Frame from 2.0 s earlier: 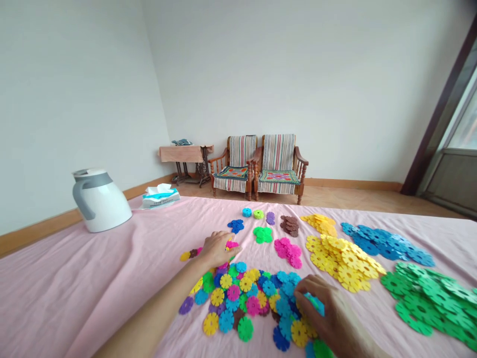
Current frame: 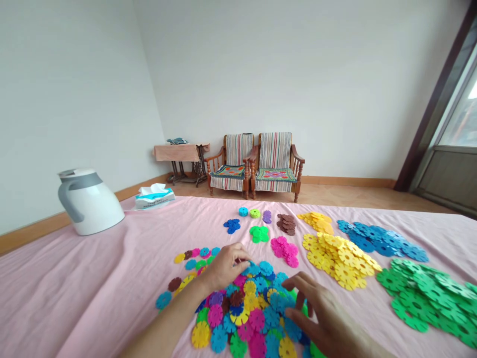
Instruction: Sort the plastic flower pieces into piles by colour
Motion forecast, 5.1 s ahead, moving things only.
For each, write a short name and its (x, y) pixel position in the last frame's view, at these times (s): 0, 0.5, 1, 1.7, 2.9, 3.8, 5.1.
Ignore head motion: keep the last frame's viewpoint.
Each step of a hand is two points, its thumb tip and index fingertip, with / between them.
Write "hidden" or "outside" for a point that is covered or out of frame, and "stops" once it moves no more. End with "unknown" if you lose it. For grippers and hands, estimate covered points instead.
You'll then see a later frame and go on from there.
small light blue flower piece: (244, 264) (216, 226) (214, 228) (214, 228) hidden hidden hidden
small light blue flower piece: hidden hidden (256, 270) (258, 269) (216, 229) (216, 229) hidden
small light blue flower piece: hidden hidden hidden hidden (268, 271) (262, 262) (216, 232)
left hand: (250, 263)/(256, 264) (213, 226)/(215, 225) (230, 239)/(235, 238) (268, 274)/(273, 271) (262, 268)/(268, 264) (257, 259)/(262, 261) (262, 273)/(265, 274)
right hand: (292, 308)/(283, 294) (305, 278)/(302, 282) (306, 279)/(301, 283) stops

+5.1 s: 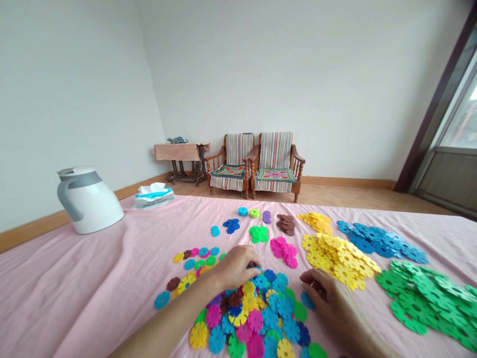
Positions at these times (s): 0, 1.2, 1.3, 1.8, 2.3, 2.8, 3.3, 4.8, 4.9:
small dark blue flower piece: hidden hidden (271, 276) (268, 271) (252, 246) (233, 224) (233, 227) hidden hidden
small light blue flower piece: (281, 280) (281, 280) (281, 280) (281, 280) (281, 280) (281, 280) (282, 279) (218, 234) (218, 234)
left hand: (262, 274)/(264, 274) (261, 261)/(266, 262) (269, 274)/(273, 271) (263, 273)/(269, 269) (245, 245)/(248, 242) (232, 223)/(235, 222) (287, 292)/(287, 277) (249, 254)/(251, 254) (263, 281)/(265, 273)

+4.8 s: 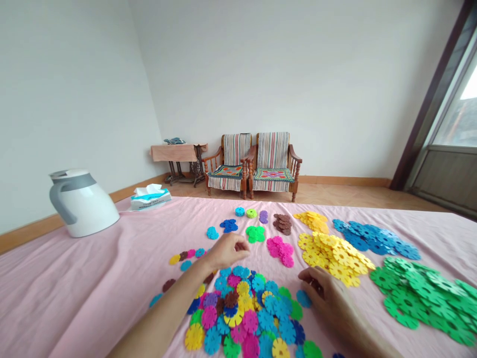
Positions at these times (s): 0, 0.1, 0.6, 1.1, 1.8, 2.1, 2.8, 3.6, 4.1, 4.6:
small light blue flower piece: (303, 298) (303, 298) (303, 298) (303, 298) (303, 298) (303, 298) (303, 298) (303, 298) (303, 298) (294, 291)
left hand: (245, 254)/(247, 254) (258, 281)/(261, 273) (255, 285)/(257, 280) (209, 233)/(212, 231) (270, 285)/(276, 283) (271, 292)/(275, 289) (270, 297)/(273, 288) (209, 230)/(211, 227) (225, 232)/(230, 229) (292, 292)/(297, 292)
right hand: (304, 284)/(298, 284) (304, 284)/(298, 284) (304, 285)/(298, 286) (304, 284)/(298, 284) (307, 297)/(302, 290) (307, 297)/(304, 296) (311, 303)/(304, 295) (312, 303)/(304, 296) (311, 304)/(307, 297) (297, 293)/(297, 288)

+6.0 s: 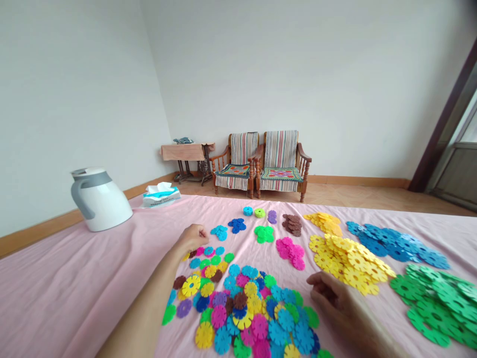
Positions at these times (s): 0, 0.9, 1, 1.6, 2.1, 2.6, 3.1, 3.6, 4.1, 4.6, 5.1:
small light blue flower piece: (220, 251) (220, 251) (220, 251) (220, 250) (217, 232) (218, 233) hidden hidden hidden hidden hidden
small green flower piece: hidden hidden hidden hidden hidden hidden (270, 281) (270, 281) (270, 281) (270, 268) (267, 235)
left hand: (209, 242)/(208, 240) (215, 240)/(215, 238) (217, 250)/(218, 245) (218, 255)/(220, 246) (216, 231)/(217, 229) (255, 269)/(261, 272) (264, 287)/(265, 282) (254, 270)/(259, 274) (245, 263)/(252, 265) (246, 265)/(251, 267) (242, 261)/(248, 263)
right hand: (313, 291)/(307, 288) (312, 293)/(307, 290) (312, 292)/(307, 289) (311, 292)/(307, 290) (311, 290)/(307, 290) outside/(252, 337) (303, 315)/(304, 330) (291, 289)/(280, 280) (287, 287)/(278, 278) (277, 267)/(274, 268) (282, 238)/(278, 240)

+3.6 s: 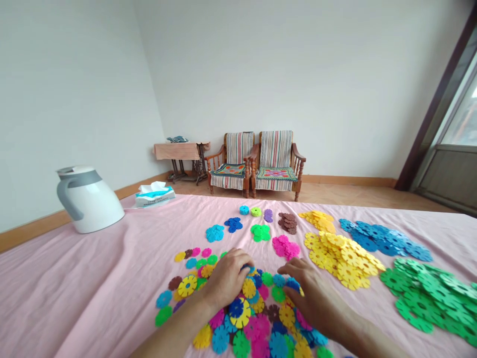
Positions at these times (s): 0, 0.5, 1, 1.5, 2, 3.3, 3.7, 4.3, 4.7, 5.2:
small green flower piece: (267, 278) (267, 278) (267, 266) (263, 233) (263, 233) hidden hidden hidden hidden hidden
small light blue flower piece: hidden hidden (249, 268) (249, 268) (249, 268) (249, 268) (249, 268) (251, 268) (234, 245) (216, 235)
left hand: (251, 269)/(257, 272) (242, 262)/(249, 264) (243, 264)/(249, 265) (239, 260)/(245, 262) (237, 265)/(243, 264) (206, 234)/(209, 232) (226, 247)/(230, 247) (251, 270)/(256, 270) (229, 243)/(233, 249) (212, 235)/(216, 233)
right hand: (288, 285)/(277, 278) (284, 284)/(274, 276) (274, 264)/(271, 266) (278, 236)/(274, 239) (316, 282)/(313, 284) (316, 284)/(312, 287) stops

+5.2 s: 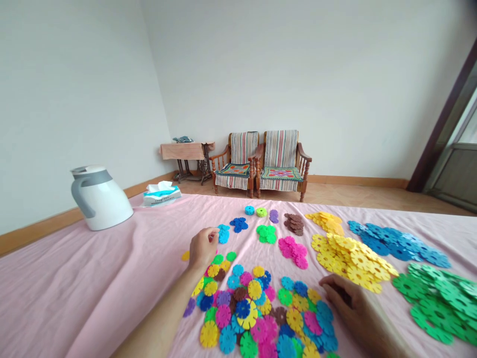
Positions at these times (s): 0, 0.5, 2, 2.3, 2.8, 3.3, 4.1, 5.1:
small yellow flower piece: (315, 295) (316, 295) (327, 220) hidden hidden hidden hidden hidden
small yellow flower piece: (259, 271) (259, 271) hidden hidden hidden (275, 263) (327, 218) hidden
left hand: (217, 235)/(221, 233) (237, 247)/(243, 249) (231, 245)/(236, 246) stops
right hand: (321, 285)/(318, 291) (300, 288)/(296, 290) (331, 217)/(333, 220) (311, 227)/(307, 230) (259, 302)/(246, 297) (280, 264)/(272, 268) (331, 220)/(328, 218) (252, 315)/(245, 310)

